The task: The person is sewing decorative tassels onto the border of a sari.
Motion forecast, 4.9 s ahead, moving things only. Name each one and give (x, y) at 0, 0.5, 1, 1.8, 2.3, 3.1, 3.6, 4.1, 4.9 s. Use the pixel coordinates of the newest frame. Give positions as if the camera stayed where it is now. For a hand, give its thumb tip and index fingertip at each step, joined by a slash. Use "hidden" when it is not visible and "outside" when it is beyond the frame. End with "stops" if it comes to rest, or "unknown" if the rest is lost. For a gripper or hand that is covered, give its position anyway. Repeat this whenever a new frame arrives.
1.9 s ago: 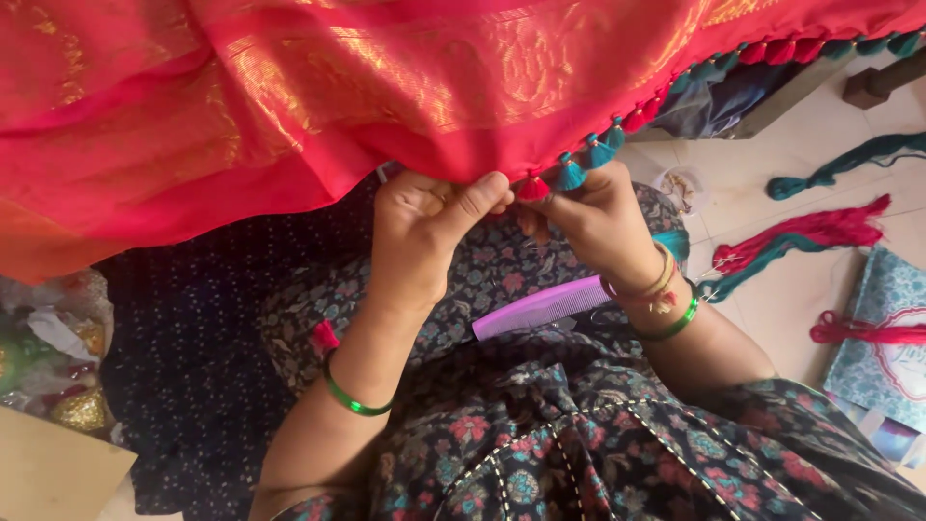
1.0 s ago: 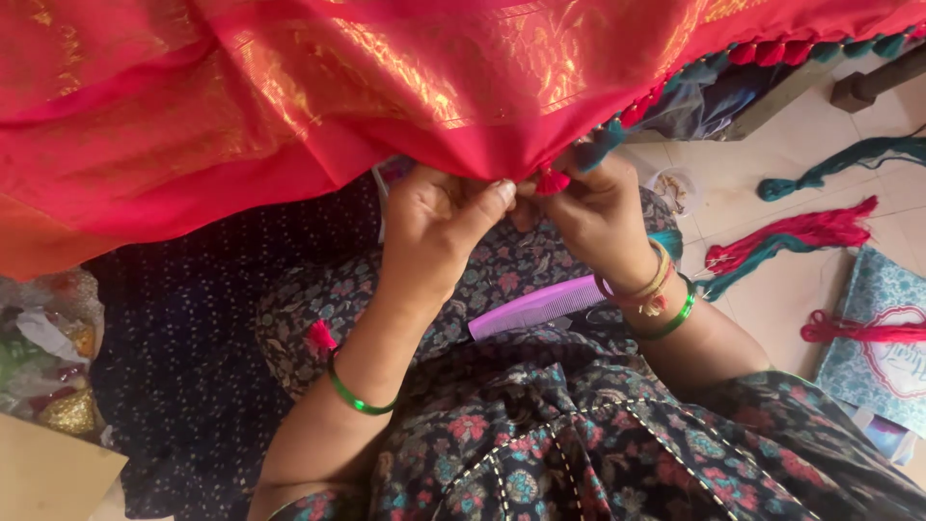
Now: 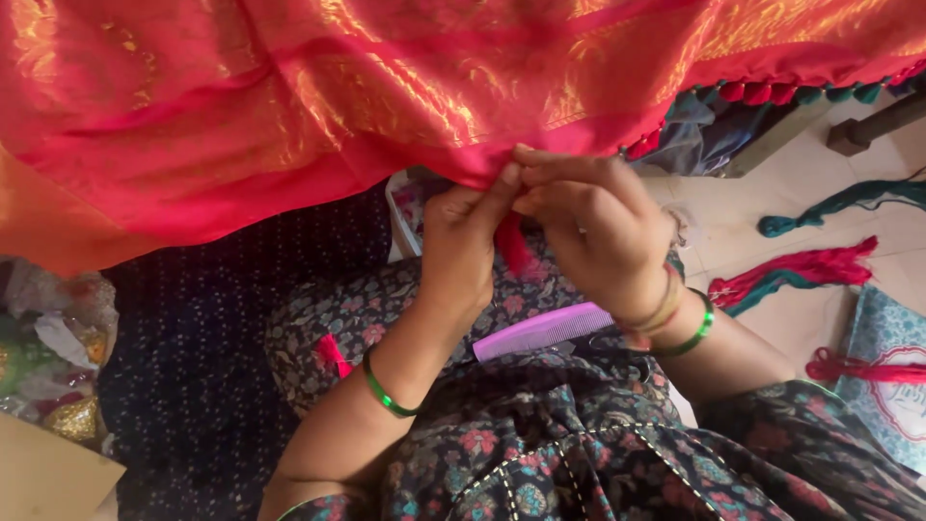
red and gold silk sari: (412, 90) (415, 86) (409, 93) (421, 84) (406, 87) (414, 75) (409, 72) stops
pink plastic comb: (544, 331) (544, 331) (544, 331) (544, 331) (544, 331) (577, 198) (604, 179) (603, 176) (600, 274)
red thread bunch with needle: (512, 242) (538, 161) (558, 170) (515, 204) (520, 211) (494, 188) (491, 185) (489, 183) (489, 202)
left hand: (508, 171)/(529, 190) (509, 171)/(532, 174) (513, 200)/(513, 186) (506, 209)/(511, 201) (508, 178)/(512, 167) (498, 158)/(506, 145) (499, 157)/(502, 140) (495, 153)/(504, 145) (492, 159)/(490, 163)
right hand: (520, 198)/(534, 188) (624, 91)/(628, 96) (755, 63)/(769, 77) (533, 162)/(516, 152) (539, 215)/(539, 207) (570, 224)/(535, 203) (566, 188)/(523, 184) (548, 208)/(521, 238) (573, 298)/(550, 313)

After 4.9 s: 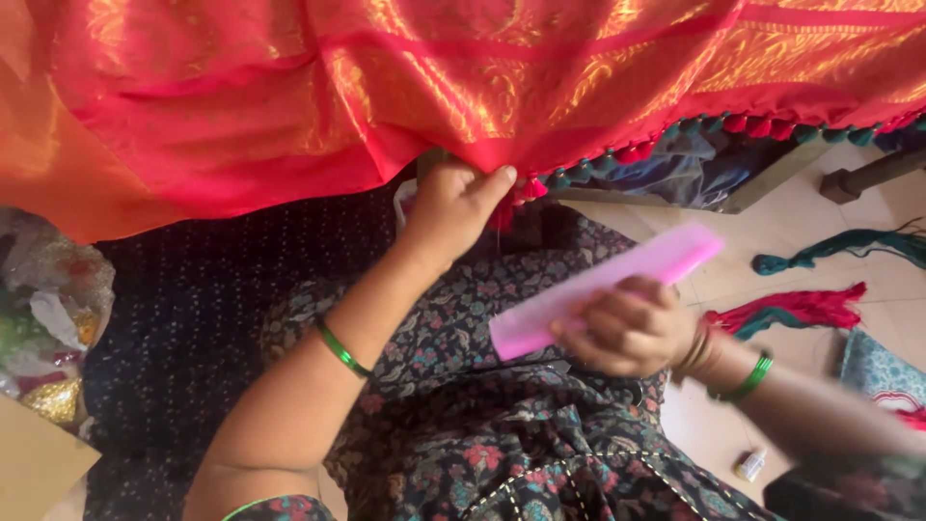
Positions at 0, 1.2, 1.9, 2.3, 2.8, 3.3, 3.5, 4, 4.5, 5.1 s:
red and gold silk sari: (434, 80) (458, 69) (453, 71) (450, 69) (455, 65) (444, 62) (446, 61) (436, 64) (430, 63) (453, 56)
pink plastic comb: (608, 291) (512, 307) stops
red thread bunch with needle: (502, 213) (537, 223) (537, 226) (529, 232) (561, 231) (517, 236) (533, 220) (526, 228) (520, 232) (531, 227)
left hand: (510, 172)/(507, 175) (534, 209)/(531, 205) (532, 210)/(532, 207) (518, 204)/(506, 179) (529, 206)/(536, 204) (524, 202)/(517, 207) (532, 201)/(534, 201) (524, 206)/(529, 206) (526, 208)/(530, 208) (531, 198)/(540, 201)
right hand: (577, 313)/(554, 325) (545, 227)/(552, 190) (543, 227)/(550, 189) (542, 201)/(516, 202) (662, 164)/(659, 180) outside (643, 141)/(632, 141) (802, 96)/(763, 95) unknown

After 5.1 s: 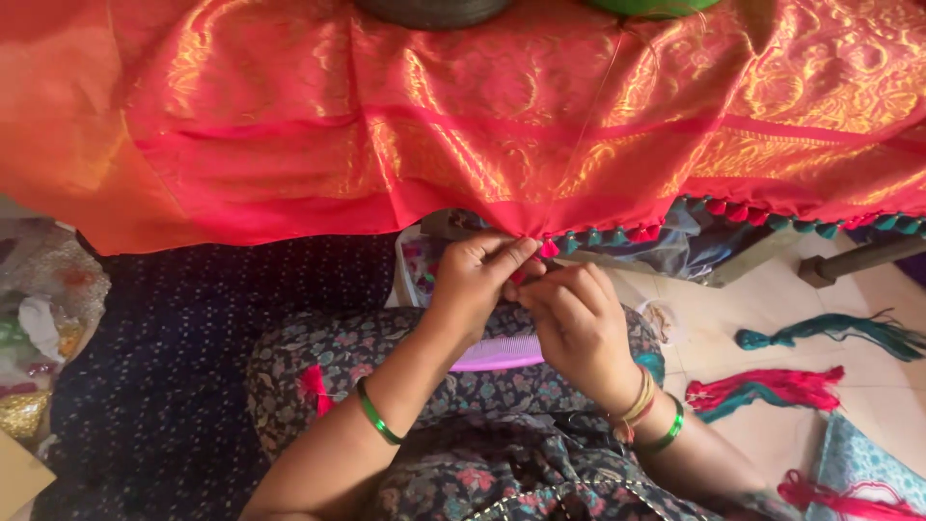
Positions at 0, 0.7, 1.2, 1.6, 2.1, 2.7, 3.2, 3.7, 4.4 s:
red and gold silk sari: (470, 119) (442, 129) (454, 152) (450, 156) (445, 158) (461, 155) (446, 156) (463, 160) (439, 160)
red thread bunch with needle: (527, 269) (510, 248) (522, 261) (517, 258) (505, 254) (491, 280) (491, 281) (491, 281) (458, 247)
left hand: (529, 244)/(536, 247) (498, 229)/(508, 231) (516, 239)/(527, 245) (511, 235)/(522, 245) (504, 232)/(513, 243) (510, 244)/(507, 248) (480, 239)/(485, 217) (510, 241)/(515, 240) (479, 238)/(481, 234)
right hand: (533, 298)/(527, 291) (750, 300)/(742, 296) (571, 300)/(560, 272) (521, 311)/(522, 260) (517, 306)/(520, 287) (514, 223)/(502, 215) (485, 203)/(481, 204) (516, 251)/(524, 234) (482, 209)/(466, 206)

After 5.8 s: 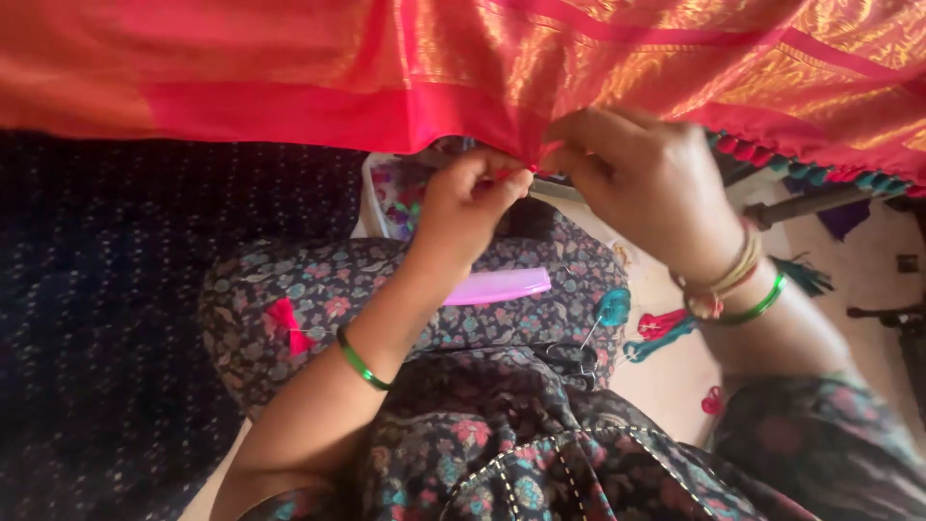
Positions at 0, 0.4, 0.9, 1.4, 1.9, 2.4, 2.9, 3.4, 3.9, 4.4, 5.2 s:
red and gold silk sari: (485, 72) (488, 75) (482, 74) (471, 66) (474, 32) (468, 12) outside (466, 26) (471, 34) (471, 35) (463, 33)
red thread bunch with needle: hidden (536, 186) (531, 196) (528, 207) (526, 218) (523, 229) (524, 209) (525, 187) stops
left hand: (526, 176)/(520, 174) (537, 190)/(523, 186) (520, 184)/(510, 177) (533, 190)/(523, 187) (543, 208)/(541, 195) (521, 196)/(518, 193) (527, 175)/(525, 172) (541, 200)/(534, 192) (509, 161)/(521, 135) (518, 142)/(509, 145) (530, 160)/(525, 158)
right hand: (553, 156)/(547, 145) (555, 174)/(549, 172) (543, 179)/(541, 177) (540, 177)/(543, 174) (577, 212)/(567, 200) (554, 202)/(544, 180) (556, 173)/(557, 158) (564, 156)/(571, 152) (554, 166)/(554, 159) (571, 175)/(548, 162) (562, 144)/(564, 128)

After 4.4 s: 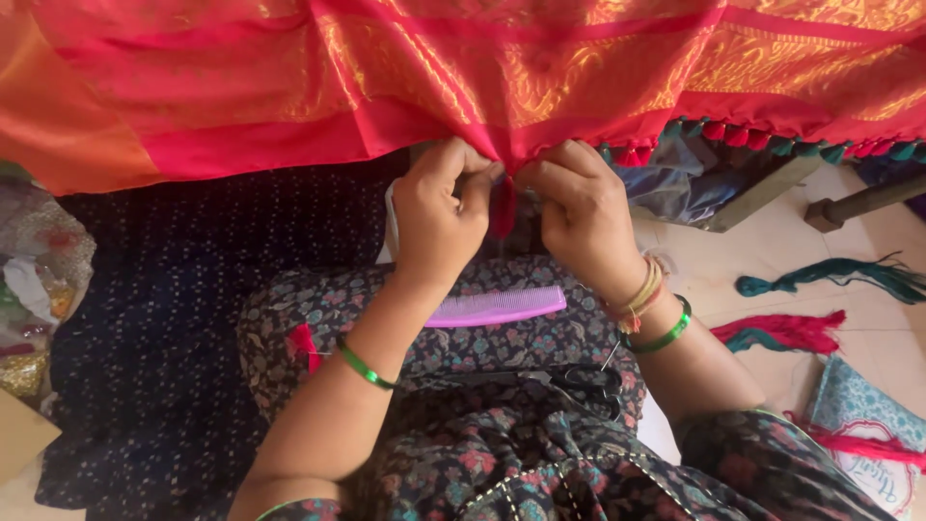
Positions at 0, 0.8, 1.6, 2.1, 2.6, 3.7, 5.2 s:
red and gold silk sari: (434, 69) (423, 70) (424, 78) (430, 78) (425, 84) (443, 88) (397, 80)
black-handled scissors: (547, 378) (547, 378) (547, 378) (547, 378) (547, 378) (539, 379) (598, 247)
red thread bunch with needle: (502, 207) (502, 207) (502, 207) (502, 207) (502, 207) (477, 153) (442, 154)
left hand: (492, 164)/(482, 168) (506, 180)/(502, 178) (501, 187)/(494, 183) (514, 196)/(508, 187) (481, 168)/(475, 173) (468, 149)/(464, 155) (445, 127)/(440, 108)
right hand: (549, 191)/(522, 180) (532, 163)/(529, 148) (531, 179)/(523, 165) (540, 191)/(550, 170) (541, 178)/(541, 171) (605, 406)/(586, 385) (615, 300)/(626, 281)

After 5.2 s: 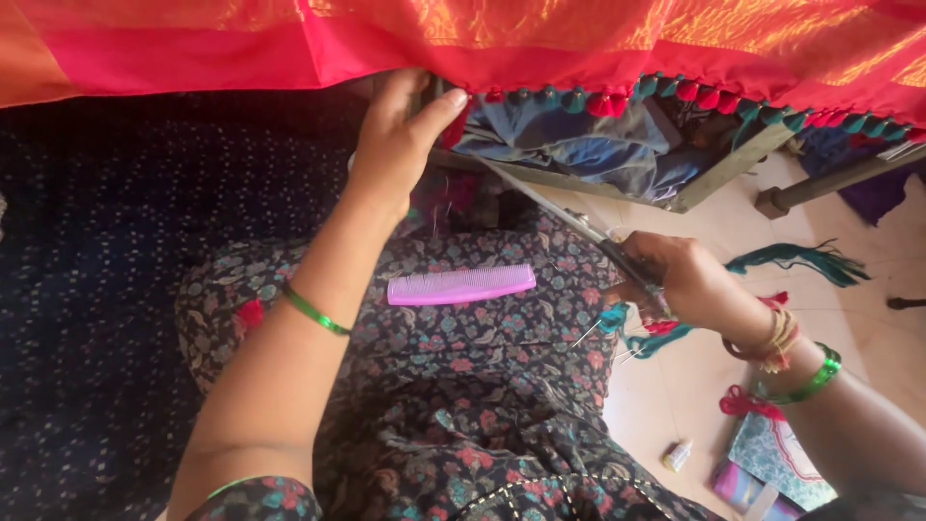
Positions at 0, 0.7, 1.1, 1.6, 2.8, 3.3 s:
red and gold silk sari: (420, 36) (433, 22) (427, 43) stops
black-handled scissors: (596, 237) (595, 149) (589, 144) (522, 360) (516, 347) (516, 347)
red thread bunch with needle: (453, 127) (472, 136) (475, 158) (428, 208) (656, 203) (590, 217)
left hand: (458, 98)/(452, 75) (473, 120)/(488, 125) (479, 125)/(493, 130) (427, 177)/(447, 179) (365, 207)/(334, 184) (449, 246)/(461, 231)
right hand: (616, 293)/(626, 274) (621, 230)/(649, 171) (609, 221)/(649, 185) (558, 371)/(529, 337) (680, 235)/(673, 226) (529, 274)/(527, 244)

